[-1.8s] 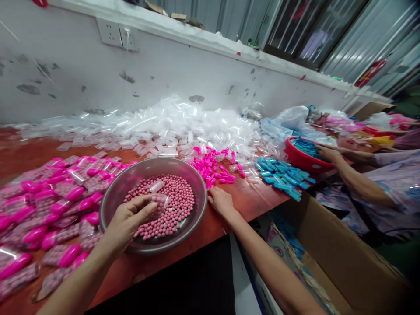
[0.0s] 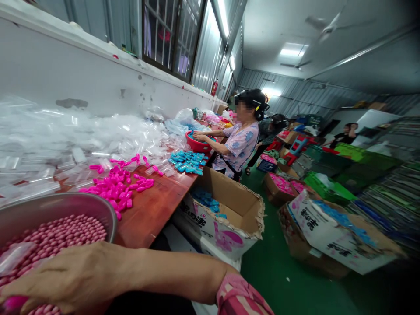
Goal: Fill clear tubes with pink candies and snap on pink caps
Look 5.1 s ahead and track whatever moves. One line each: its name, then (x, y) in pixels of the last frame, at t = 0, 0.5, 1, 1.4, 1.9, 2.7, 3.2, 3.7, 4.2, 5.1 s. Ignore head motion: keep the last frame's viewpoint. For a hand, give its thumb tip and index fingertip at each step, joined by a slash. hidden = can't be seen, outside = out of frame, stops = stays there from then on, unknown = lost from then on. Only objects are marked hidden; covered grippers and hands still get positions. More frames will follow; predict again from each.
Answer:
pink cap: hidden hidden (4, 304) outside hidden hidden hidden hidden hidden hidden
clear plastic tube: (14, 257) (14, 257) (14, 257) (14, 257) (14, 257) (85, 250) (51, 264) outside (11, 285) (20, 289)

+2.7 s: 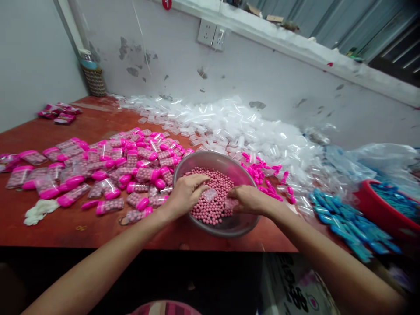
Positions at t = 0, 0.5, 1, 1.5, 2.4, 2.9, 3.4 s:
clear plastic tube: (231, 204) (225, 196) (218, 188) (222, 194) (217, 197) (218, 205) (209, 193)
left hand: (208, 185)/(215, 179) (201, 182)/(208, 177) (212, 189)/(216, 181) (223, 198)/(226, 193) (226, 202)/(227, 194) (227, 206)/(230, 199) (218, 189)/(216, 182)
right hand: (230, 205)/(228, 200) (202, 212)/(200, 209) (215, 197)/(213, 188) (230, 203)/(225, 194) (228, 209)/(225, 204) (231, 215)/(230, 210) (273, 183)/(268, 180)

